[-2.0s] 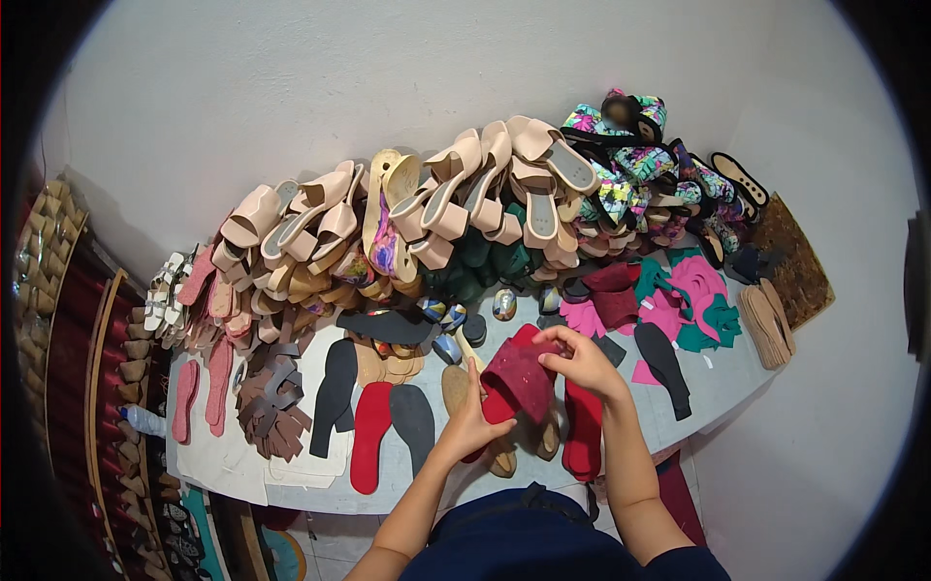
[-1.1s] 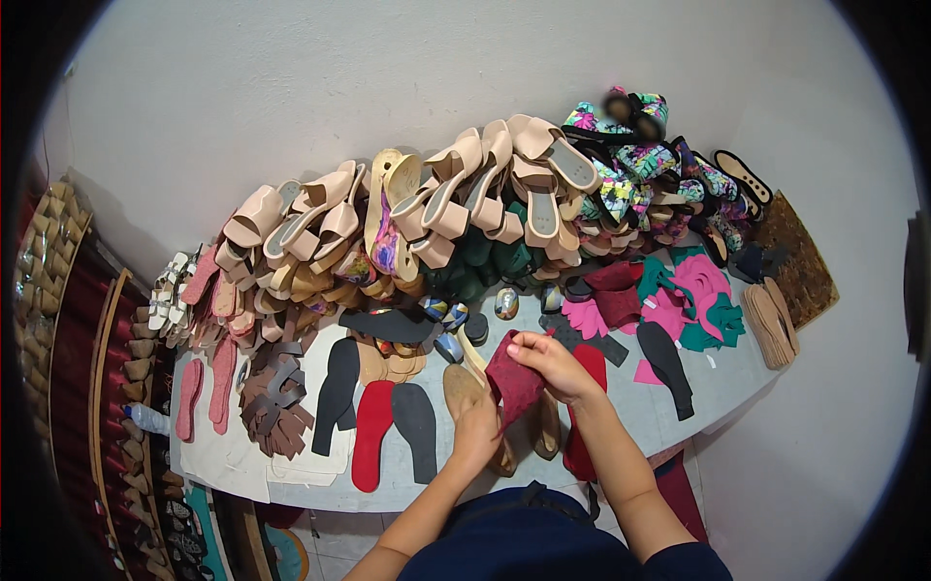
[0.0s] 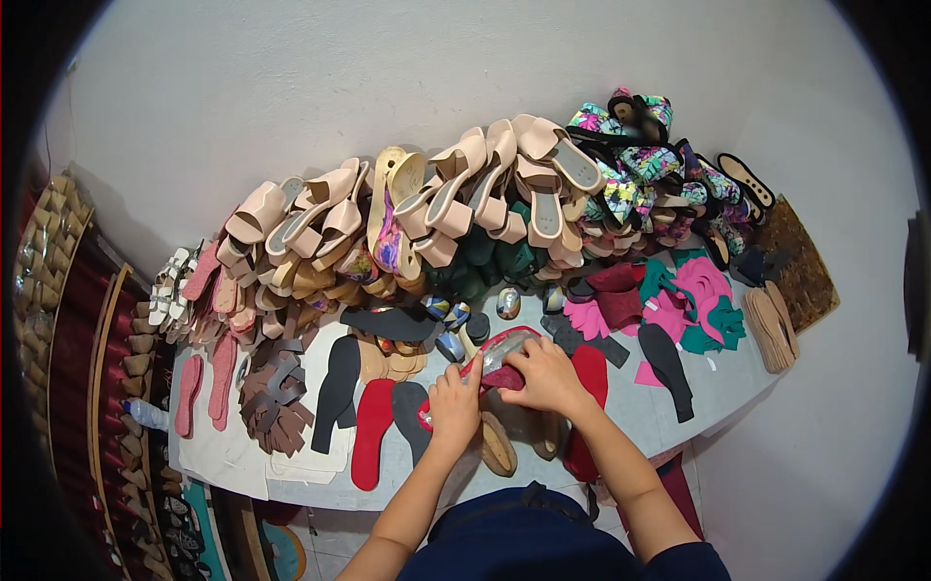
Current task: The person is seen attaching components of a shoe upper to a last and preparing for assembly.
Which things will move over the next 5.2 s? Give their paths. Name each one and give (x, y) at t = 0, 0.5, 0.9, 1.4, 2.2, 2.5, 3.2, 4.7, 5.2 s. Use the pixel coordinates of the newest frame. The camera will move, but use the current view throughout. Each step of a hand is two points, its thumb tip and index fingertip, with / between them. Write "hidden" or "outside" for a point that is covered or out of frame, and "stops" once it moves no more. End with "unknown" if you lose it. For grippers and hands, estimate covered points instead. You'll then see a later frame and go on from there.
red insole with maroon upper strap: (487, 369) (476, 376) (479, 361) (481, 366) (485, 370) (485, 370) (495, 379) (505, 387) (504, 387)
left hand: (472, 396)/(476, 353) (480, 387)/(471, 364) (491, 387)/(498, 381) (441, 366)/(501, 375) (458, 370)/(506, 382) (461, 370)/(508, 383) (473, 380)/(511, 391) (475, 385)/(520, 400) (478, 382)/(520, 397)
right hand: (506, 394)/(514, 363) (545, 321)/(517, 338) (517, 325)/(515, 316) (516, 345)/(519, 334) (521, 353)/(519, 332) (518, 355)/(509, 340) (520, 358)/(511, 349) (522, 352)/(516, 344) (519, 351)/(513, 339)

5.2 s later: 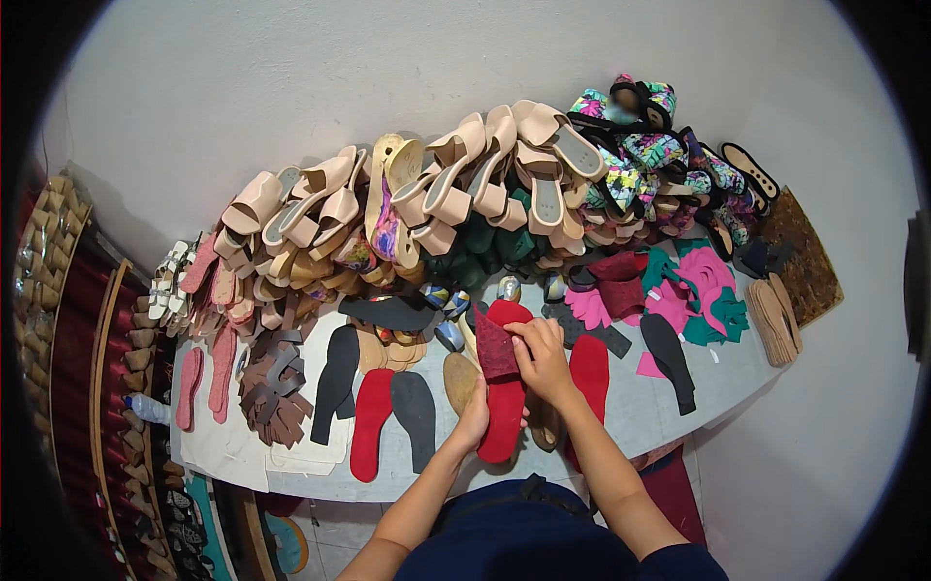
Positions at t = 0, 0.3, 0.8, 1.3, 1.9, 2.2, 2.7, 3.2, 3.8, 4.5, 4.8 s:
left hand: (477, 372)/(520, 388) (480, 372)/(522, 388) (478, 372)/(521, 386) (481, 374)/(523, 387) (481, 373)/(516, 381) (487, 372)/(515, 379) (473, 345)/(481, 335) (475, 351)/(474, 339) (493, 362)/(492, 338) stops
right hand: (518, 341)/(512, 329) (518, 342)/(511, 329) (547, 335)/(543, 318) (542, 352)/(538, 328) (520, 372)/(537, 329) (528, 372)/(541, 330) (530, 364)/(541, 326) (526, 369)/(535, 329) (531, 363)/(541, 328) (518, 369)/(528, 333) (517, 368)/(529, 331)

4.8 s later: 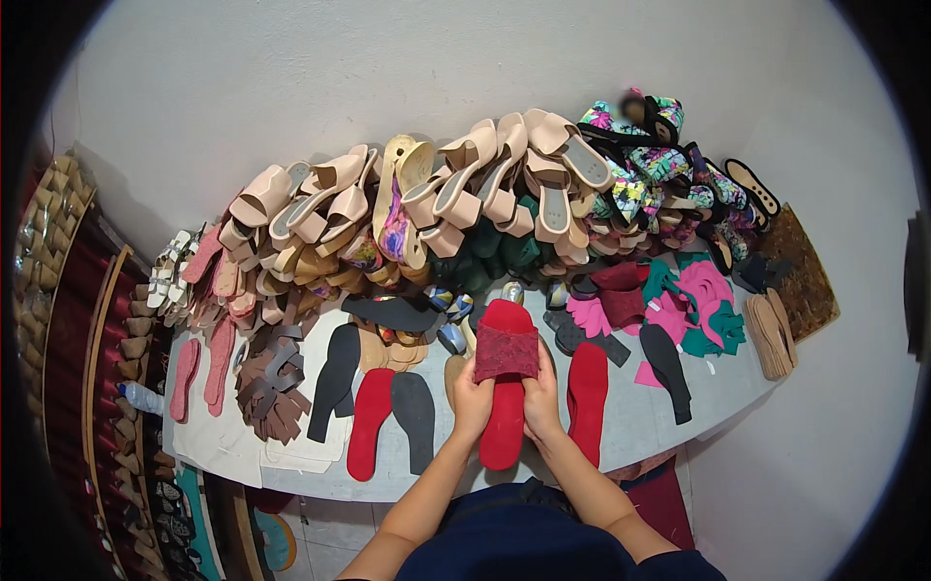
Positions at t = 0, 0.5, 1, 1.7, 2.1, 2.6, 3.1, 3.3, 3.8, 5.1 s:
red insole with maroon upper strap: (506, 378) (510, 375) (499, 374) (495, 373) (497, 368) (501, 369) (501, 378) (504, 379) (531, 375) (647, 363)
left hand: (497, 368)/(495, 348) (501, 379)/(509, 366) (492, 376)/(503, 367) (488, 375)/(501, 370) (485, 362)/(499, 362) (485, 373)/(479, 368) (508, 398)/(483, 373) (487, 386)/(495, 373) (507, 376)/(546, 379) (639, 375)/(635, 364)
right hand: (519, 371)/(532, 336) (523, 365)/(535, 336) (510, 367)/(518, 337) (501, 373)/(508, 348) (500, 378)/(508, 352) (503, 384)/(510, 358) (505, 390)/(512, 359) (516, 419)/(517, 362) (585, 375)/(584, 350) (668, 314)/(666, 314)

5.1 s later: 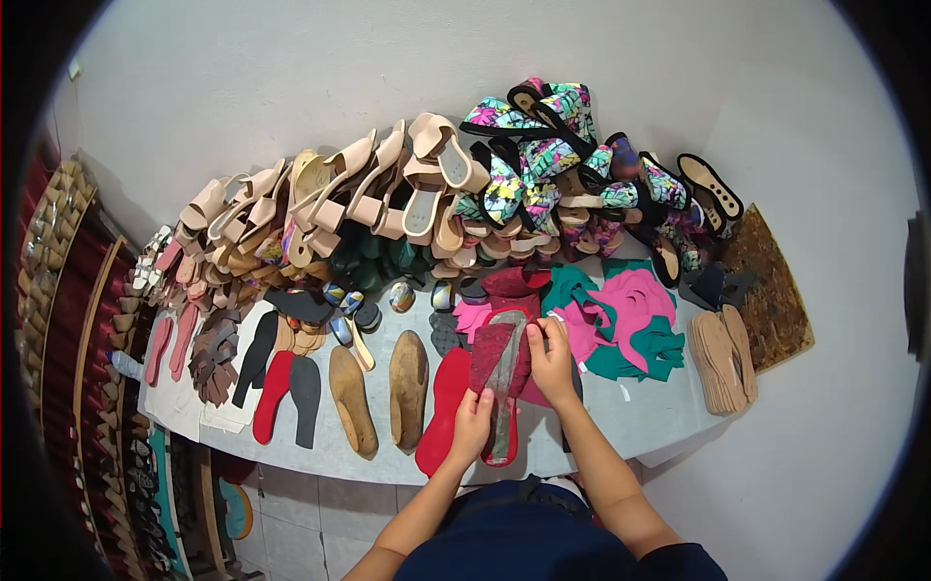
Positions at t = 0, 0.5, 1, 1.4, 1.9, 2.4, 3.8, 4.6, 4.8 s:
left hand: (492, 391)/(496, 378) (526, 386)/(508, 364) (525, 385)/(509, 361) (523, 390)/(502, 361) (517, 391)/(501, 365) (512, 391)/(500, 362) (517, 399)/(501, 379) (517, 398)/(504, 377) (520, 399)/(508, 376)
right hand: (530, 328)/(533, 328) (536, 318)/(539, 308) (533, 309)/(540, 283) (521, 331)/(534, 319) (528, 336)/(538, 332) (532, 340)/(538, 343) (536, 333)/(538, 330) (528, 334)/(543, 318) (531, 334)/(557, 336)

